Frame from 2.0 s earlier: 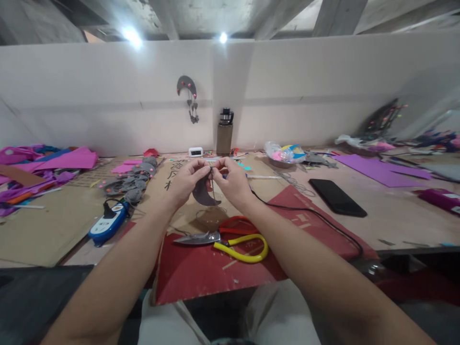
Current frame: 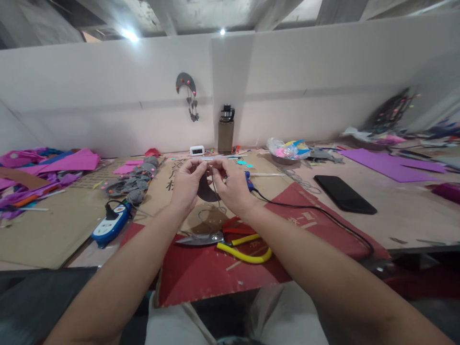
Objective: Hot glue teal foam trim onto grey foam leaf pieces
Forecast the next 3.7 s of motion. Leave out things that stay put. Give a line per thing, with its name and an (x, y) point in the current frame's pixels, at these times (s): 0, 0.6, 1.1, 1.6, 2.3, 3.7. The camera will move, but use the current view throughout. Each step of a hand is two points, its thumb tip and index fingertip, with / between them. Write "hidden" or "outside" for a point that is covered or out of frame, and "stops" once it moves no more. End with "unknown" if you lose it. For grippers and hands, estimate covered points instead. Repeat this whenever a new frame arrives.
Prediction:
grey foam crescent: (206, 191) (205, 189) (200, 187) (181, 178) (185, 181) (183, 183)
thin grey string: (216, 193) (217, 199) (215, 204) (193, 191) (192, 193) (193, 197)
left hand: (209, 162)/(206, 164) (207, 162)/(204, 161) (202, 161)/(199, 162) (176, 152)/(174, 158) (186, 155)/(181, 157) (184, 155)/(181, 156)
right hand: (214, 169)/(208, 165) (215, 171)/(204, 164) (211, 175)/(198, 167) (219, 174)/(216, 172) (209, 183)/(205, 173) unknown

